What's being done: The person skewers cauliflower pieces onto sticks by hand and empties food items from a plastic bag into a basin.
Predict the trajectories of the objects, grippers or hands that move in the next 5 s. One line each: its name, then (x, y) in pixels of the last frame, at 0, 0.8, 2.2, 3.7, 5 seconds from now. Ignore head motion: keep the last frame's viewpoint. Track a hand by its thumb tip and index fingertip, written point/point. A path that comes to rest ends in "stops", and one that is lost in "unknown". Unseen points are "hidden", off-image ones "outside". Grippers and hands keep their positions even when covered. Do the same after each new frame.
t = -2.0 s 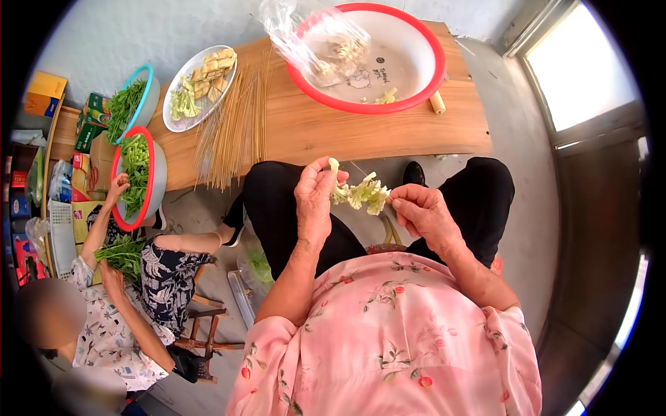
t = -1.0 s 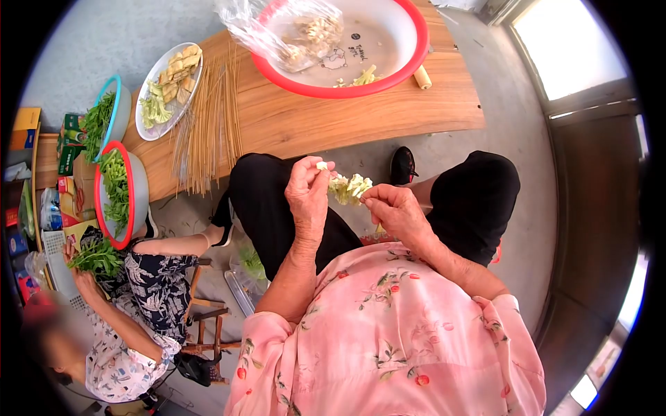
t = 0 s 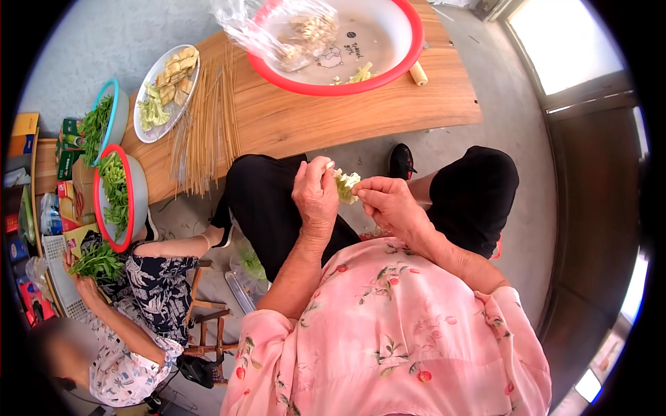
thin skewer with cauliflower: (348, 186) (363, 170) (376, 161) (364, 180) (367, 169)
cauliflower floret: (334, 172) (349, 163) hidden hidden hidden
long-stemmed cauliflower floret: (362, 73) (362, 73) (340, 153) (347, 166) (354, 157)
left hand: (327, 167)/(327, 161) (340, 161)/(343, 149) (335, 141)/(337, 136) (338, 159)/(338, 149) (346, 160)/(347, 150)
right hand: (360, 192)/(355, 195) (375, 180)/(369, 183) (389, 179)/(383, 181) (379, 193)/(374, 195) (376, 184)/(370, 187)

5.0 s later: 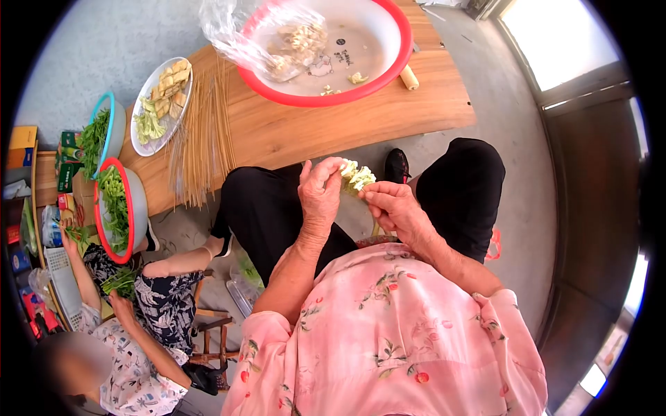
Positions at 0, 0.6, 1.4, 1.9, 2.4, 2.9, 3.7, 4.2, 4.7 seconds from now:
thin skewer with cauliflower: (359, 180) (367, 167) (374, 160) (366, 176) (362, 182) (360, 183) (362, 183) (366, 169) (357, 171)
small cauliflower floret: (358, 78) (361, 70) (328, 83) (331, 163) (335, 164) (332, 164) (350, 170) hidden hidden
left hand: (339, 171)/(340, 161) (353, 67)/(360, 58) (329, 83)/(330, 78) (326, 167)/(327, 161) (330, 171)/(330, 162) (331, 171)/(332, 157) (343, 177)/(346, 162) (326, 162)/(319, 143) (319, 118)/(319, 108)
right hand: (368, 194)/(362, 198) (385, 180)/(378, 183) (389, 181)/(383, 182) (383, 192)/(377, 190) (378, 196)/(374, 191) (379, 199)/(373, 195) (372, 195)/(367, 196) (384, 187)/(377, 189) (373, 185)/(367, 188)

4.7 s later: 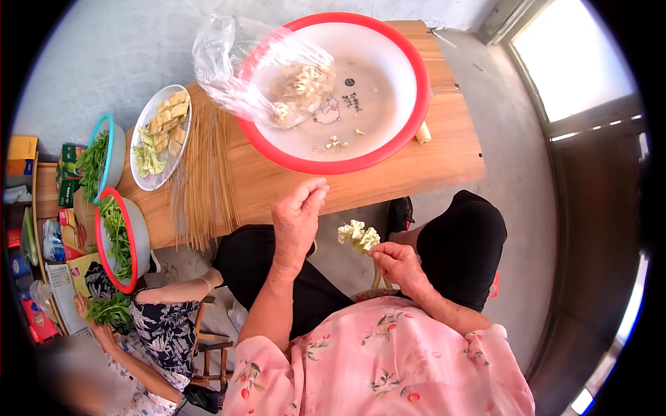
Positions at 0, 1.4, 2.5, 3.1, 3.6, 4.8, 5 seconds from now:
thin skewer with cauliflower: (360, 238) (372, 223) (367, 228) (370, 225) (367, 231) (353, 247) (354, 246)
cauliflower scraps: (336, 142) (336, 142) (336, 142) (358, 141) (328, 117) (253, 265) (260, 258)
left hand: (323, 191)/(323, 179) (367, 125)/(372, 103) (331, 148)/(337, 136) (351, 145)/(356, 147) (323, 111)/(321, 107) (247, 264)/(246, 262) (261, 257)/(259, 255)

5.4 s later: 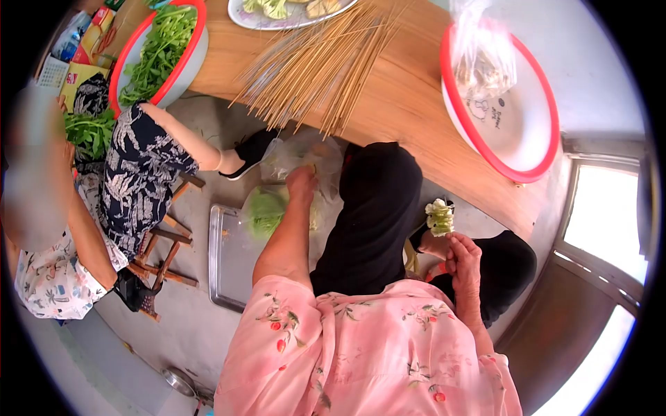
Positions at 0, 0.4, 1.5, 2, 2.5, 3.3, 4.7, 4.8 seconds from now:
thin skewer with cauliflower: (440, 218) (480, 201) (561, 205) (548, 207) (545, 217) (539, 228) (506, 218) (507, 211)
left hand: (309, 168)/(308, 167) (288, 166)/(281, 157) (499, 276)/(507, 245) (496, 261)/(498, 248) (497, 273)/(498, 260) (487, 279)/(489, 266) (451, 248)/(454, 237) (445, 242)/(448, 232)
right hand: (453, 237)/(447, 236) (492, 233)/(484, 230) (547, 222)/(543, 209) (538, 240)/(544, 227) (534, 236)/(543, 232) (540, 240)/(546, 234) (529, 209)/(540, 192) (530, 206)/(541, 188)

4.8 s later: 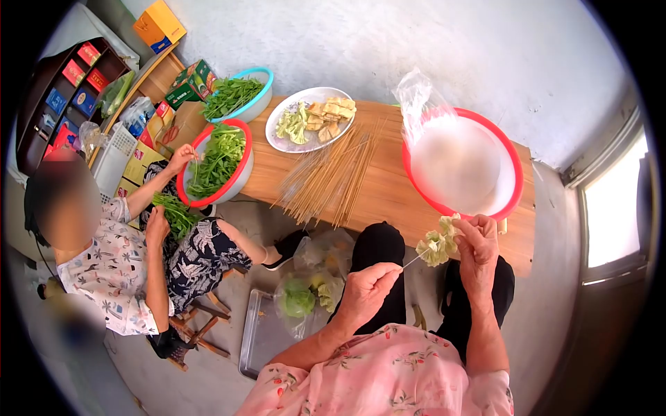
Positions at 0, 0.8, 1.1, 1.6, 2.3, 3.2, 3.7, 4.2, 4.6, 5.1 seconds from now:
thin skewer with cauliflower: (437, 246) (276, 142) (259, 127) (277, 125) stops
left hand: (396, 272)/(399, 267) (267, 161)/(268, 161) (253, 139)/(255, 140) (270, 134)/(271, 137) (276, 160)/(267, 156) (337, 226)/(335, 218) (415, 220)/(416, 212) (417, 213)/(409, 217) (404, 191)/(401, 177) (425, 186)/(421, 182)
right hand: (460, 239)/(457, 224) (443, 248)/(441, 244) (448, 255)/(445, 250) (443, 255)/(441, 252) (440, 257)/(437, 255) (429, 284)/(428, 277) (444, 271)/(441, 267) (432, 258)/(433, 255) (439, 238)/(438, 231) (491, 201)/(492, 198)

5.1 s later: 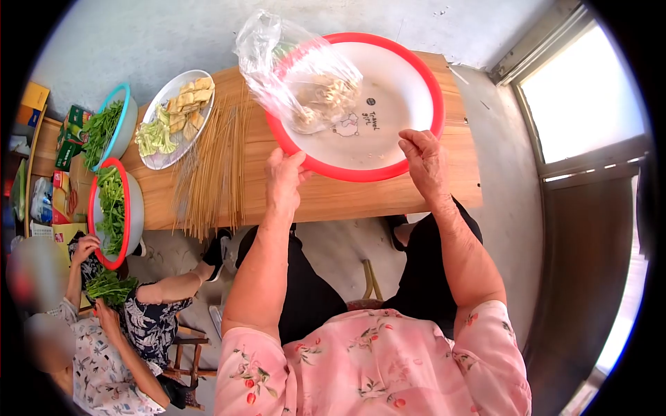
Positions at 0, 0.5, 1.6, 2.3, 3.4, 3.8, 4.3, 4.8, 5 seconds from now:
large white basin with red rim: (355, 107) (345, 138) (343, 132) (347, 140) (367, 226) (364, 265) (273, 157) (341, 152) (348, 152)
clear plastic bag of food: (299, 79) (299, 79) (303, 85) (440, 107) (524, 256) (518, 252) (508, 245) (443, 148) (370, 119)
left hand: (304, 151)/(300, 145) (288, 175)/(278, 168) (307, 112)/(297, 93) (277, 155)/(273, 138) (253, 291)/(241, 277) (216, 326)/(204, 333) (219, 230)/(190, 203) (287, 194)/(272, 170) (293, 191)/(279, 171)
right hand: (401, 143)/(402, 136) (375, 133)/(373, 133) (291, 124)/(292, 112) (488, 75)/(478, 70) (563, 253)/(556, 238) (551, 253)/(545, 237) (538, 240)/(535, 224) (460, 114)/(458, 104) (363, 100)/(365, 97)

